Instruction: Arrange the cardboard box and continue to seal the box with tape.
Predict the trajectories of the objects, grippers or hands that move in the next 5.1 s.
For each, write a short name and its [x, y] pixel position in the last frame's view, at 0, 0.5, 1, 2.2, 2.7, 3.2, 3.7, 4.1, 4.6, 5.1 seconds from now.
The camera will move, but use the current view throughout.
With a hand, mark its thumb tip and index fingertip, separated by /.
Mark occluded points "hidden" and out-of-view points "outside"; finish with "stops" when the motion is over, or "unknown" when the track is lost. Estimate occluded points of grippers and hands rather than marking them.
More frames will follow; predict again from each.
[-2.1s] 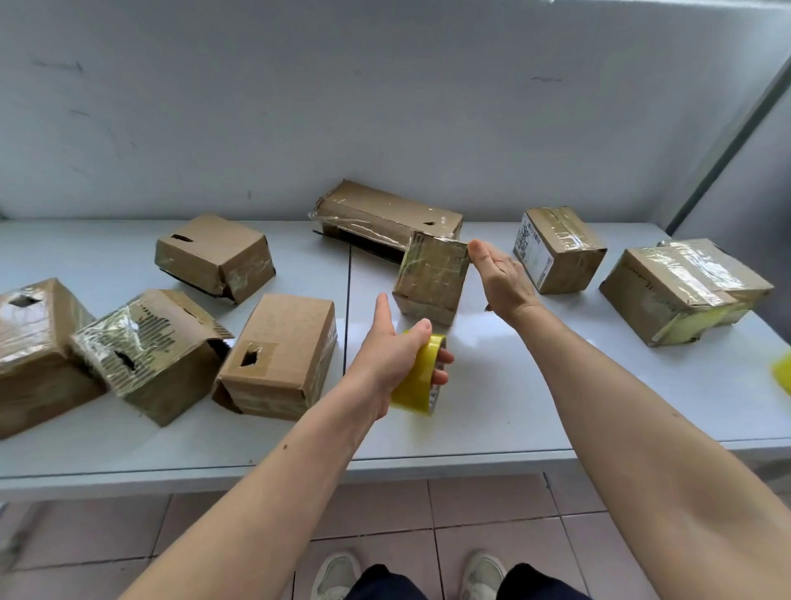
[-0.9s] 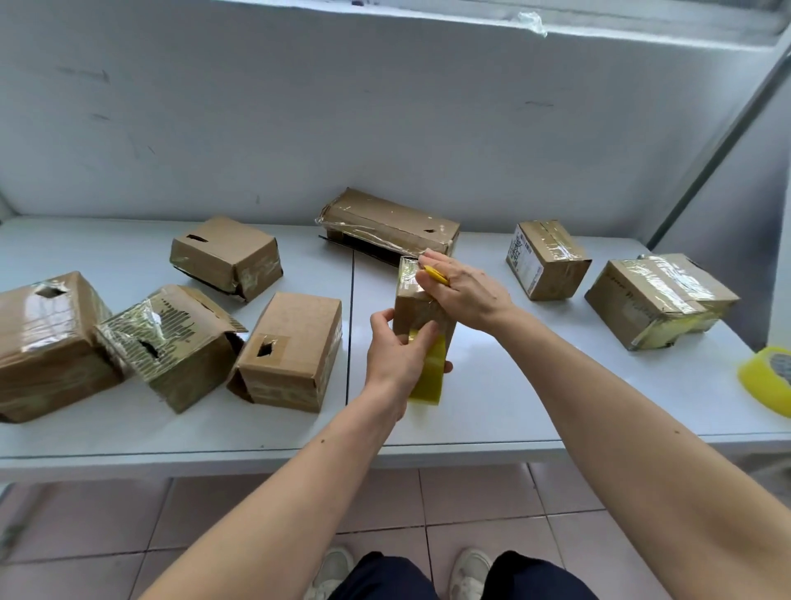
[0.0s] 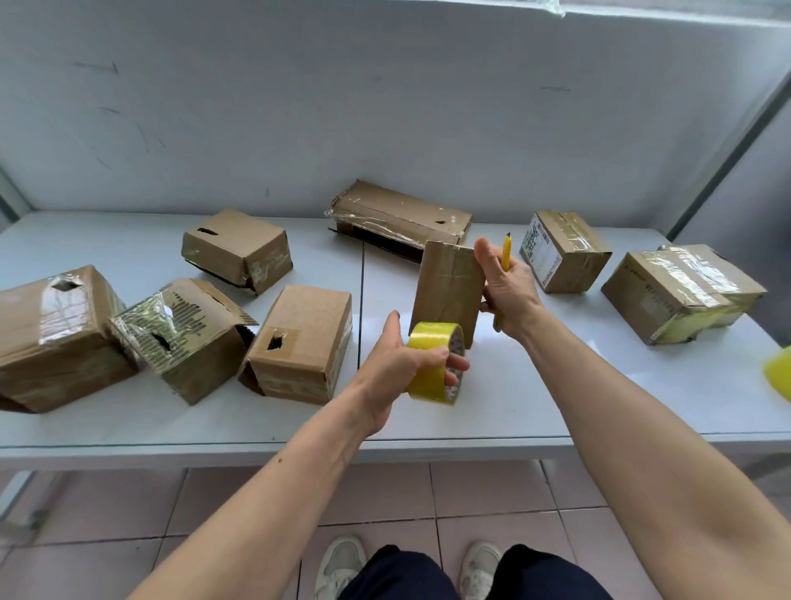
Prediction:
small taped cardboard box: [447, 289] [452, 303] [454, 330] [436, 293] [442, 292] [449, 291] [450, 302] [453, 296] [461, 290] [453, 296]
yellow tape roll: [435, 361] [436, 416] [444, 420] [429, 350] [424, 382] [443, 359] [441, 378] [444, 371] stops
yellow utility knife: [504, 266] [512, 261] [457, 273] [488, 285] [496, 270] [491, 233] [459, 262] [485, 314] [483, 327] [469, 285]
left hand: [444, 352]/[407, 310] [454, 359]/[407, 326] [466, 365]/[450, 351] [438, 325]/[398, 291] [440, 331]/[400, 304] [461, 306]/[439, 299] [461, 331]/[442, 318] [456, 325]/[444, 313] [452, 328]/[438, 308] [461, 324]/[451, 318]
right hand: [474, 239]/[467, 258] [478, 239]/[469, 280] [447, 263]/[464, 273] [462, 295]/[461, 274] [469, 264]/[466, 283] [457, 234]/[471, 244] [425, 260]/[442, 249] [488, 305]/[491, 304] [489, 305]/[488, 313] [440, 291]/[449, 268]

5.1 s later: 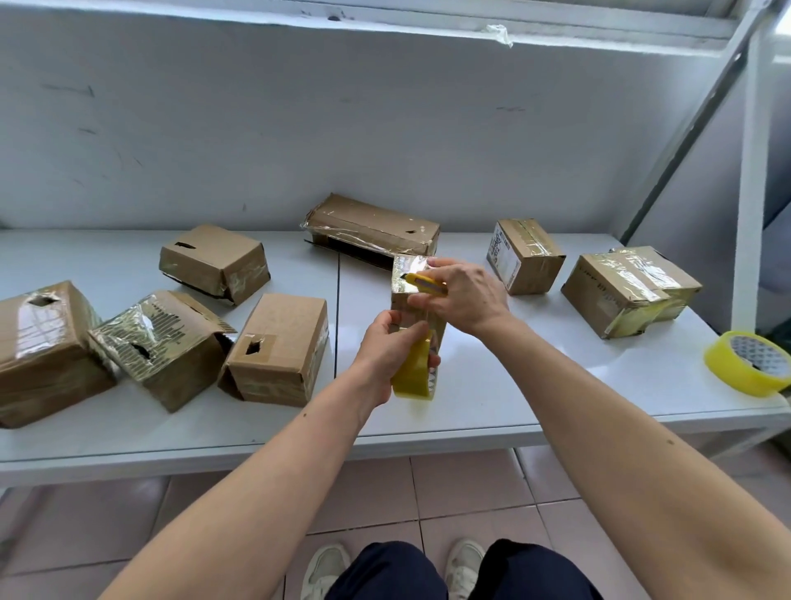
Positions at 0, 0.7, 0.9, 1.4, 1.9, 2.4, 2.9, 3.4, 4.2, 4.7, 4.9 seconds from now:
small taped cardboard box: [417, 297] [416, 299] [422, 298] [422, 298] [422, 298] [419, 301] [420, 304] [411, 357] [426, 323] [415, 344] [414, 342]
yellow tape roll: [414, 365] [395, 367] [400, 369] [426, 360] [520, 338] stops
yellow utility knife: [424, 283] [436, 287] [443, 274] [472, 351] [574, 313] [540, 340] stops
left hand: [428, 323]/[419, 318] [409, 329]/[403, 324] [416, 330]/[409, 326] [447, 342]/[414, 320] [377, 251]/[380, 261] [385, 257]/[413, 258] [375, 254]/[405, 255] [384, 296]/[399, 308] [388, 270]/[424, 307] [386, 287]/[397, 297] [389, 291]/[400, 300]
right hand: [407, 293]/[416, 273] [412, 314]/[423, 269] [444, 275]/[442, 279] [438, 319]/[447, 338] [516, 325]/[519, 288] [419, 243]/[423, 263] [411, 241]/[424, 254] [405, 282]/[424, 297] [417, 265]/[449, 282] [400, 279]/[435, 292] [400, 289]/[432, 300]

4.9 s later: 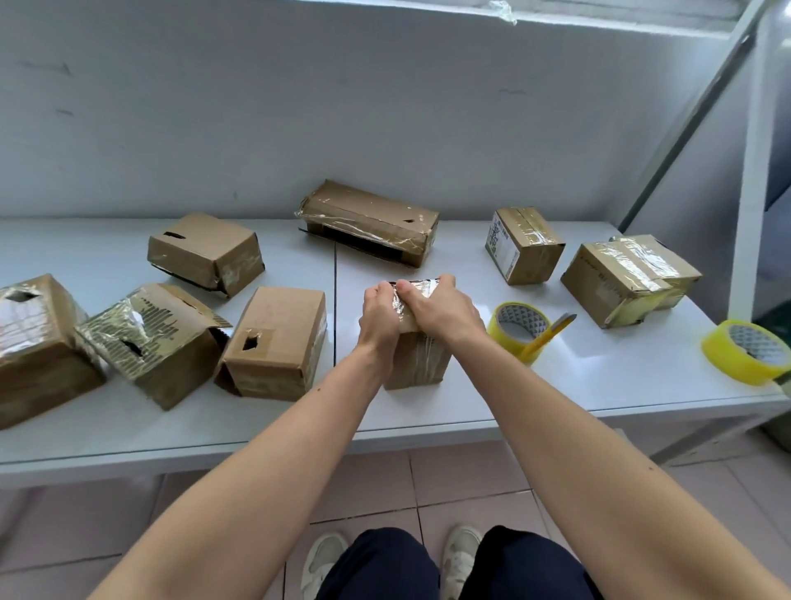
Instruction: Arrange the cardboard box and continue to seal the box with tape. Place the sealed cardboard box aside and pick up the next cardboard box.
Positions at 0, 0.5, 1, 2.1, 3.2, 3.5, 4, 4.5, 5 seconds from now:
small taped cardboard box: [418, 336] [417, 350] [413, 351] [608, 234] [586, 293] stops
long cardboard box: [370, 223] [370, 223] [370, 223] [370, 223] [370, 220] [372, 222] [407, 267] [416, 292] [400, 317]
left hand: [390, 284]/[401, 292] [371, 277]/[382, 296] [370, 290]/[389, 312] [573, 195]/[574, 201] [322, 219]/[302, 201] [339, 224]/[309, 207] [378, 238]/[332, 216] [403, 302]/[387, 326] [414, 323]/[390, 341]
right hand: [402, 281]/[434, 291] [402, 271]/[430, 287] [408, 301]/[436, 312] [600, 227]/[648, 203] [415, 224]/[437, 207] [399, 236]/[430, 208] [434, 293]/[468, 275] [418, 328]/[466, 332] [451, 319]/[467, 334]

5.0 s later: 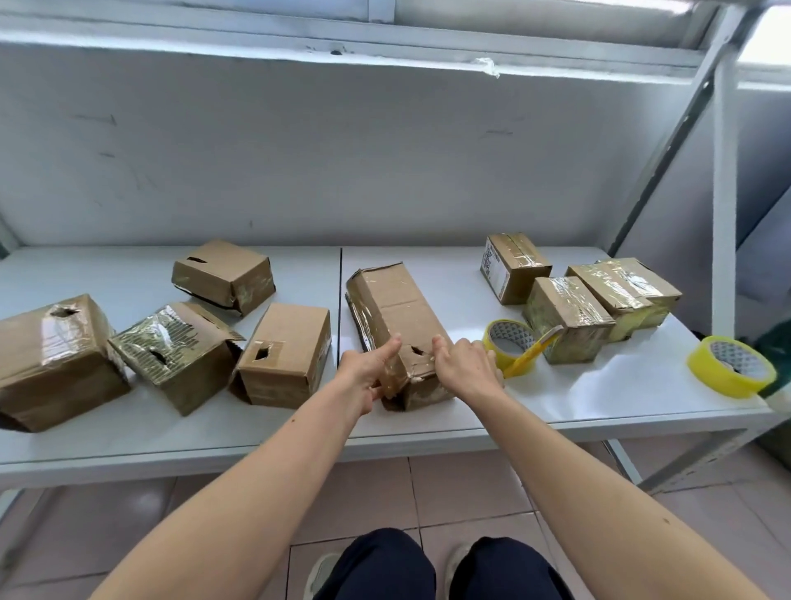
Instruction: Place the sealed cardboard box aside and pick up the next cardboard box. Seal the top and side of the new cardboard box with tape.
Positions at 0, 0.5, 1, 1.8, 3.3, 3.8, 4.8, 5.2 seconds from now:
long cardboard box: [398, 332] [398, 331] [391, 331] [395, 326] [417, 325] stops
yellow tape roll: [509, 348] [509, 348] [509, 348] [509, 348] [443, 310] [457, 393] [416, 422] [417, 430]
yellow utility knife: [534, 350] [534, 350] [534, 350] [534, 350] [453, 271] [442, 290] [451, 263] [453, 242]
left hand: [409, 336]/[389, 354] [416, 350]/[372, 336] [408, 358]/[373, 325] [405, 351]/[383, 328] [442, 317]/[447, 308] [477, 390]/[437, 343] [443, 377]/[420, 371] [445, 375]/[436, 389]
right hand: [443, 332]/[460, 348] [441, 338]/[459, 352] [431, 337]/[446, 340] [415, 338]/[438, 340] [455, 274]/[464, 278] [444, 290]/[457, 294] [453, 261]/[467, 268] [452, 241]/[466, 245]

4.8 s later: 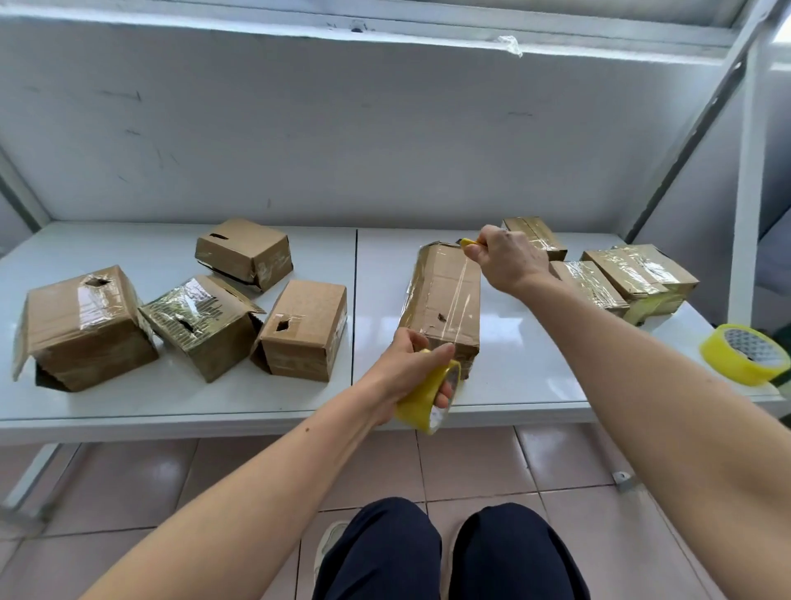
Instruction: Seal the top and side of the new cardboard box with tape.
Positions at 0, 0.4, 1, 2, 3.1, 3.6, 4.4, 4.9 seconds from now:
long cardboard box: [441, 304] [441, 304] [441, 304] [441, 304] [441, 264] [449, 278] [440, 302] [439, 307]
yellow tape roll: [428, 396] [429, 401] [418, 362] [443, 306] [449, 316] [448, 323] [446, 382] [437, 400]
yellow utility knife: [467, 242] [469, 222] [460, 225] [456, 237] [466, 258] [475, 260] [465, 262] [462, 260]
left hand: [457, 351]/[434, 345] [458, 350]/[448, 364] [452, 323]/[438, 333] [460, 273]/[466, 286] [468, 278]/[474, 292] [465, 288]/[474, 298] [467, 348]/[463, 352] [457, 377]/[439, 363]
right hand: [469, 241]/[482, 249] [468, 222]/[482, 227] [462, 222]/[474, 228] [451, 240]/[466, 242] [462, 255]/[462, 262] [474, 262]/[473, 243] [476, 263]/[463, 261] [477, 264]/[464, 264]

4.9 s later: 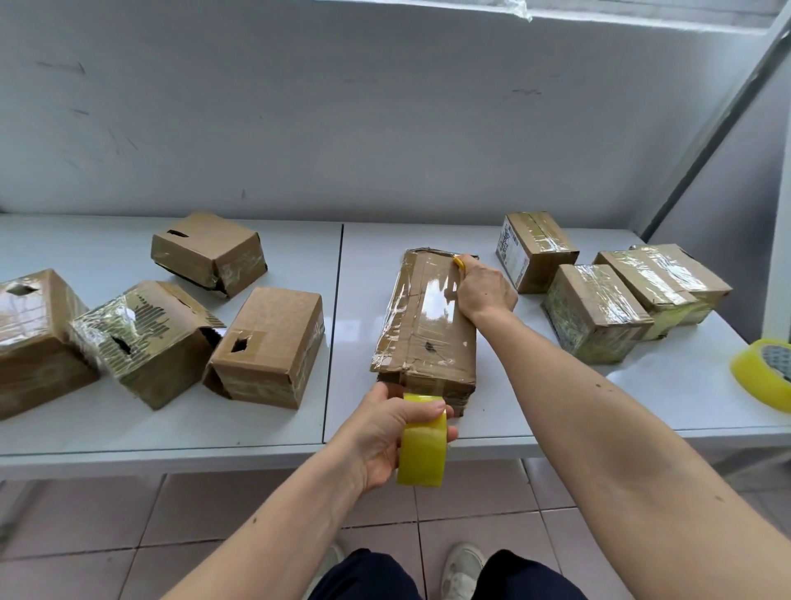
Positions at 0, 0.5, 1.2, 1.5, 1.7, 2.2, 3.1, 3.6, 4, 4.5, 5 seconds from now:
long cardboard box: [428, 324] [437, 312] [442, 306] [438, 298] [437, 292] [438, 299] stops
yellow tape roll: [423, 440] [436, 412] [439, 406] [426, 412] [428, 409] [431, 414] [430, 418] [431, 418] [431, 422] [390, 434] [403, 421]
yellow utility knife: [459, 264] [424, 287] [460, 298] [458, 303] [457, 295] [473, 320] [458, 355] [467, 372] [439, 322] [442, 335] [427, 325]
left hand: [448, 413]/[428, 391] [463, 378]/[438, 368] [462, 392]/[422, 362] [446, 370]/[422, 360] [454, 378]/[439, 367] [459, 394]/[438, 373] [460, 400]/[435, 370] [462, 403]/[440, 374] [461, 402]/[443, 375] [423, 416]/[425, 393] [432, 418]/[417, 372]
right hand: [476, 268]/[462, 268] [437, 285]/[437, 258] [462, 297]/[459, 298] [456, 302]/[452, 285] [455, 294]/[452, 277] [458, 338]/[465, 323] [461, 355]/[469, 345] [477, 351]/[477, 355] [423, 342]/[436, 315] [431, 354]/[436, 324] [436, 311]/[431, 313]

